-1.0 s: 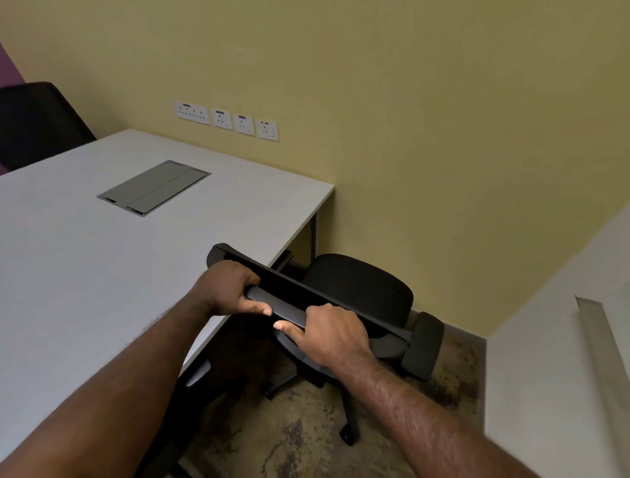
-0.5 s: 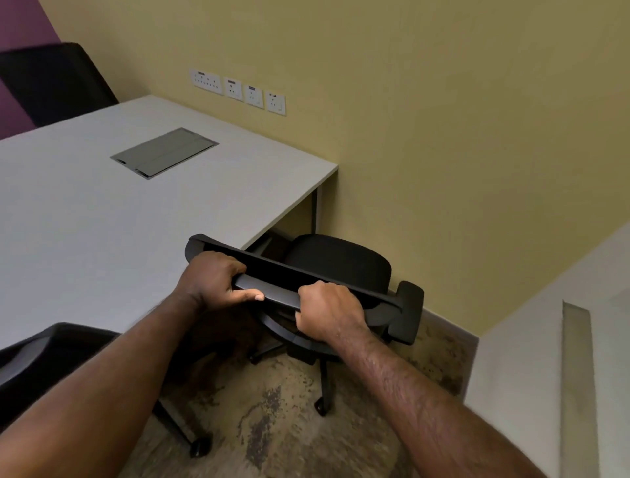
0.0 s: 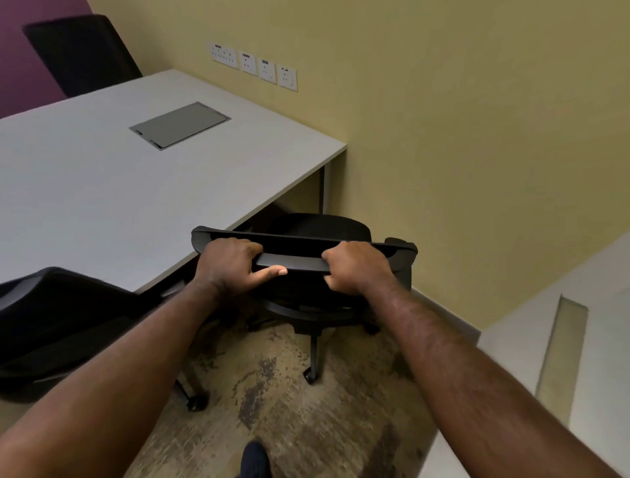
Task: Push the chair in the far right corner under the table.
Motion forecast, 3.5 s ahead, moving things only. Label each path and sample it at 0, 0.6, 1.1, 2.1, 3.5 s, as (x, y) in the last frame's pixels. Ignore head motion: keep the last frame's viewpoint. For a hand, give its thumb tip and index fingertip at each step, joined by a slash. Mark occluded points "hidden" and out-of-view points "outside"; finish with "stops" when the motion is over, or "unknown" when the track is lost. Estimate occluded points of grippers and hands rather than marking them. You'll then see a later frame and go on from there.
black wheeled office chair: (307, 271) (314, 229) (316, 191) (318, 149) (316, 145)
left hand: (286, 267)/(250, 267) (326, 223)/(292, 236) (340, 181)/(314, 200) (321, 134)/(302, 153) (303, 117)/(276, 119)
right hand: (323, 276)/(327, 272) (360, 225)/(361, 219) (364, 187)/(363, 183) (331, 144)/(332, 136) (308, 112)/(299, 93)

